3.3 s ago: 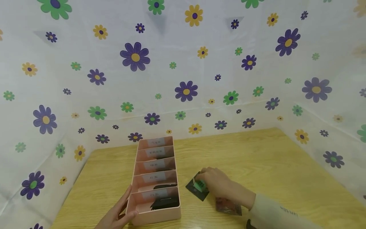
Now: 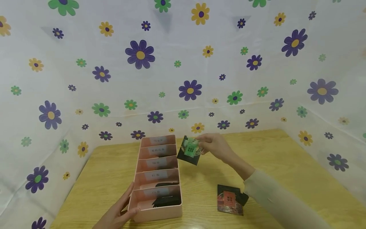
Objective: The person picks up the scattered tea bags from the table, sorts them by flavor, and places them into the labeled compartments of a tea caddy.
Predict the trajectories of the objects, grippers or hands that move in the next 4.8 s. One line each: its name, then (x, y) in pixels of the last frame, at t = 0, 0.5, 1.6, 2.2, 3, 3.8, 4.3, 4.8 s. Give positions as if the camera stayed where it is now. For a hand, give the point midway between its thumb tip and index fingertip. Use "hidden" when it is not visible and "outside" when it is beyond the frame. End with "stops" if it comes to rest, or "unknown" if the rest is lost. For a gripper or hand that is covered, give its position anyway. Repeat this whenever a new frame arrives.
green and black tea bag: (190, 150) (171, 132) hidden hidden hidden hidden hidden hidden
red and black tea bag: (230, 200) (230, 200) (230, 200) (230, 200) (230, 200) (231, 200) (230, 199) (225, 192)
right hand: (198, 141) (178, 126) (170, 142) (173, 145) (196, 148) (224, 188) (225, 200) (221, 190)

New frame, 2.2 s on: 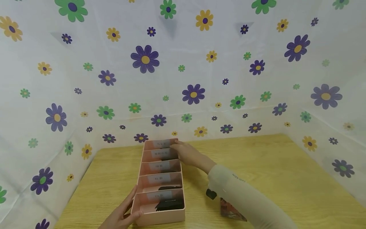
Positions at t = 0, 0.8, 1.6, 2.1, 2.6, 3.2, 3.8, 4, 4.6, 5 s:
red and black tea bag: (232, 208) (232, 208) (234, 204) (234, 204) (228, 197) (230, 191) (229, 191) (229, 190) (231, 186) (231, 183)
right hand: (176, 148) (199, 152) (228, 192) (228, 204) (224, 195) (227, 181) (224, 184) (224, 182) (227, 181) (229, 176)

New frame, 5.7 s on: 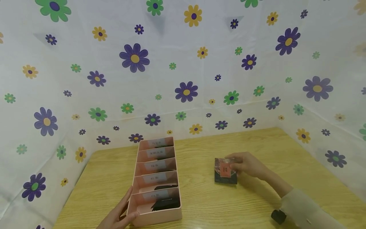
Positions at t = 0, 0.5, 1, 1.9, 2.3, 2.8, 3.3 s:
red and black tea bag: (225, 171) (213, 167) (200, 165) (164, 186) (161, 186) (163, 184) (163, 183)
right hand: (227, 161) (217, 156) (204, 153) (168, 181) (169, 185) (171, 182) (172, 181)

